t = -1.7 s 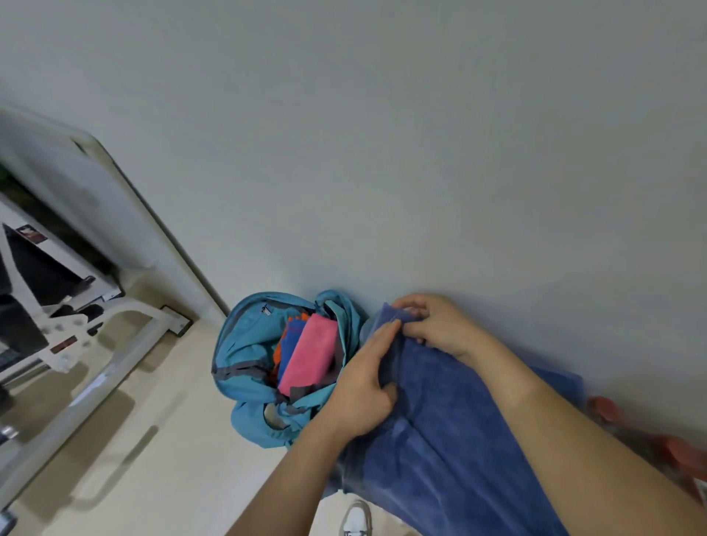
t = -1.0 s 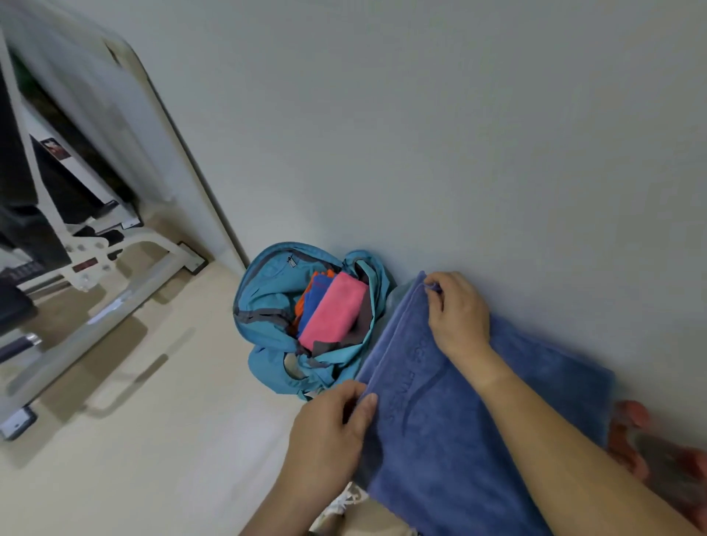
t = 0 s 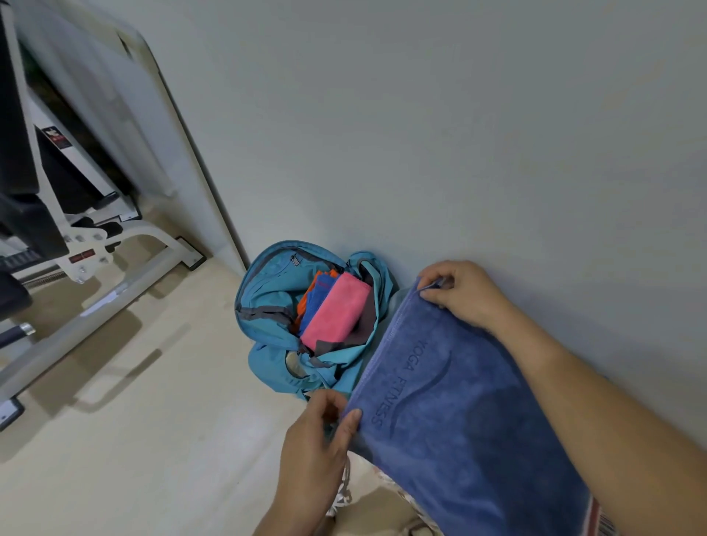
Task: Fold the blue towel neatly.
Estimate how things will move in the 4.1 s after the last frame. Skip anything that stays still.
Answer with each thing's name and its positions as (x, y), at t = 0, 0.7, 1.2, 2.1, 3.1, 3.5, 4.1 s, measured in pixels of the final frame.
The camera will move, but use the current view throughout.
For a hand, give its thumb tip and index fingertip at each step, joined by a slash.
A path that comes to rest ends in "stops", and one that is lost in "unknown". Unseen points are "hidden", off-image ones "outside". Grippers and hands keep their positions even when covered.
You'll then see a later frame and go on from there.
blue towel: (470, 414) (444, 437) outside (530, 471) (526, 446) (514, 451) (518, 471)
left hand: (359, 410)/(350, 414) (314, 384)/(318, 389) (466, 432)/(491, 442) (461, 312)/(478, 308) (440, 324)/(456, 317) (373, 468)/(372, 457) (368, 466)/(367, 467)
right hand: (422, 295)/(420, 290) (513, 308)/(509, 309) unknown

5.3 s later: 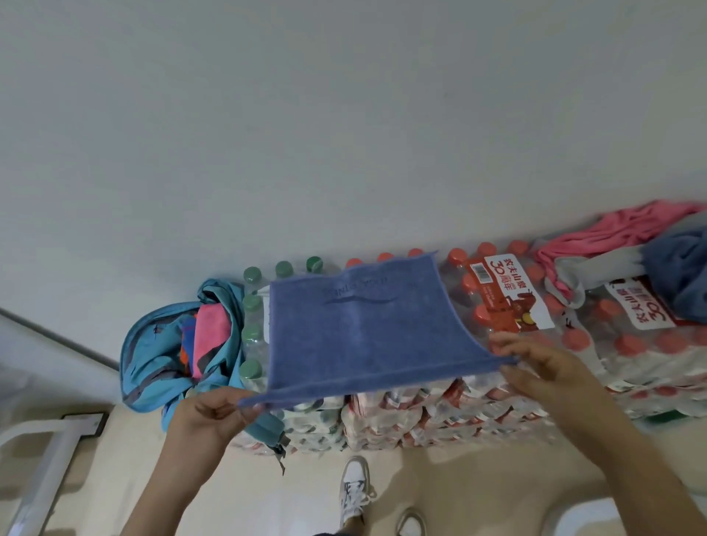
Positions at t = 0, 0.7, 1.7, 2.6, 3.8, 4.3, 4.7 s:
blue towel: (362, 332) (356, 303) (354, 300) (348, 283) (362, 308) (364, 309) (366, 312)
left hand: (265, 404)/(271, 401) (276, 281)/(274, 297) (272, 273)/(273, 280) (271, 263)/(274, 257) (392, 344)/(389, 345) (374, 358)/(395, 350) (388, 376)/(421, 335)
right hand: (499, 371)/(490, 359) (429, 240)/(429, 244) (421, 249)/(423, 250) (422, 243)/(411, 240) (440, 340)/(436, 327) (463, 368)/(452, 351) (448, 358)/(444, 349)

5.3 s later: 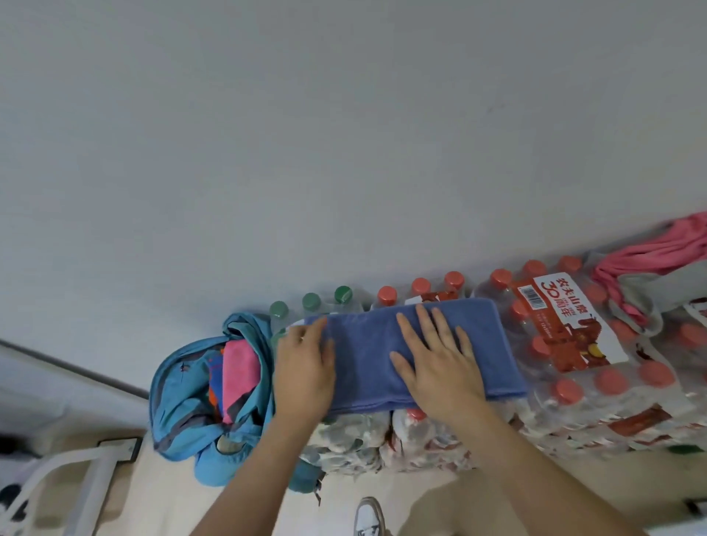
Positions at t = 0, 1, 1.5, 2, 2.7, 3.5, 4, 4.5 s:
blue towel: (407, 356) (378, 361) (371, 352) (409, 362) (416, 362) (426, 365) (431, 371) (451, 235)
left hand: (326, 339)/(322, 317) (305, 362)/(309, 323) (336, 331)/(327, 295) (406, 350)/(423, 323) (443, 310)/(439, 306) (446, 307)/(437, 304) (455, 309)/(453, 307) (405, 256)/(407, 240)
right hand: (397, 352)/(402, 310) (326, 350)/(352, 313) (319, 322)/(330, 300) (407, 355)/(397, 336) (448, 370)/(458, 357) (466, 359)/(470, 354) (442, 354)/(460, 322) (493, 263)/(481, 251)

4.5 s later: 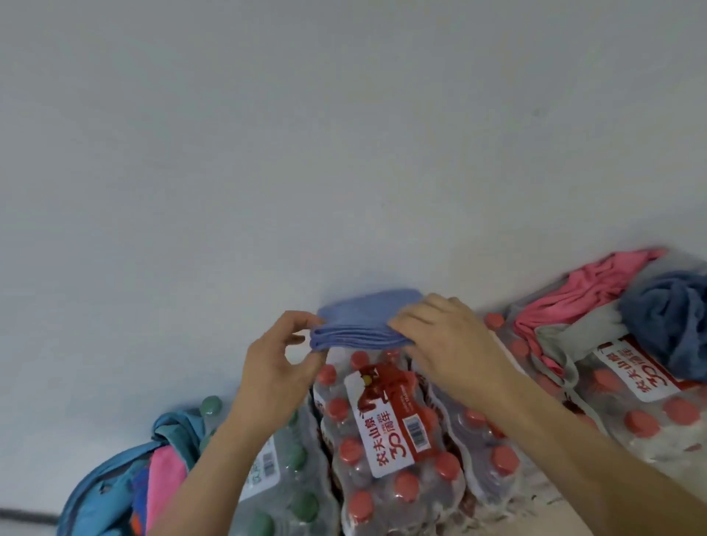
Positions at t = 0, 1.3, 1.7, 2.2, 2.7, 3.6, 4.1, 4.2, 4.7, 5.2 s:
blue towel: (367, 320) (371, 456) (367, 454) (375, 446) (381, 438) (365, 459) outside outside (83, 503) (116, 526)
left hand: (326, 346)/(323, 331) (363, 462)/(365, 460) (343, 423)/(343, 426) (341, 410)/(329, 405) (367, 480)/(364, 433) (342, 424)/(327, 418) (168, 533)/outside outside (98, 484)/(91, 447) (151, 533)/(138, 469)
right hand: (409, 344)/(397, 332) (414, 456)/(401, 441) (411, 413)/(410, 413) (402, 409)/(404, 416) (402, 415)/(393, 387) (358, 463)/(337, 399) (186, 517)/(191, 469) (179, 507)/(161, 478) (164, 475)/(157, 459) (175, 445)/(172, 433)

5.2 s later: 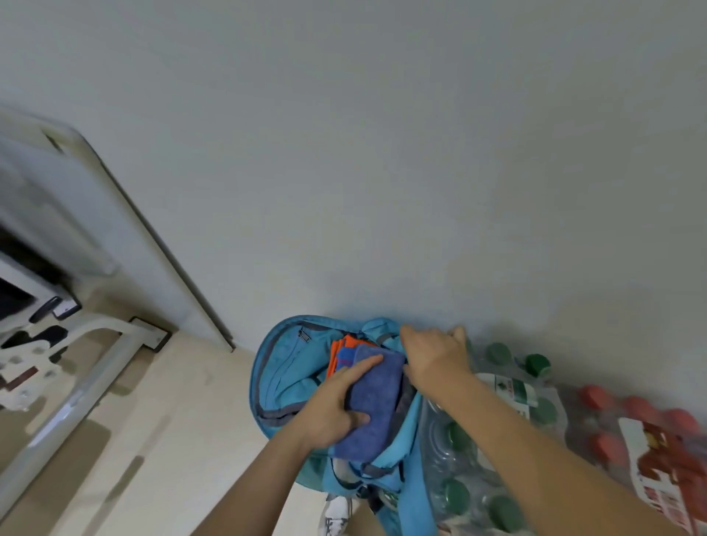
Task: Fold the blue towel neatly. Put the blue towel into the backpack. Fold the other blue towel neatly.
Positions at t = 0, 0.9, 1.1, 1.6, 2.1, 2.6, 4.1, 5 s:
blue towel: (372, 403) (391, 392) (391, 390) (383, 398) (387, 385) stops
left hand: (366, 414)/(380, 354) (384, 415)/(403, 351) (396, 417)/(406, 355) (386, 395)/(389, 357) outside outside outside outside
right hand: (410, 354)/(406, 338) (429, 413)/(423, 401) (432, 408)/(428, 407) (474, 420)/(460, 388) outside outside outside outside

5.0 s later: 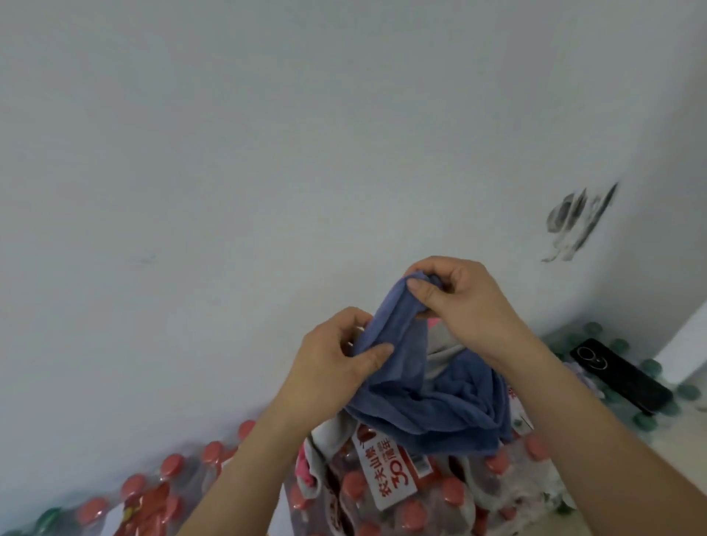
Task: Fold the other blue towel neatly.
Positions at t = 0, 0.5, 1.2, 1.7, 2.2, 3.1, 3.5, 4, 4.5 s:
blue towel: (429, 387) (373, 422) (248, 487) (292, 526) (309, 499) outside outside outside outside
left hand: (386, 341)/(385, 330) (331, 420)/(310, 415) (133, 442)/(114, 444) (217, 458)/(223, 450) outside outside outside outside outside
right hand: (408, 276)/(397, 284) (397, 376)/(415, 380) (436, 312)/(432, 325) (280, 431)/(264, 384) (265, 397)/(253, 399) (1, 475)/(18, 471) outside outside outside

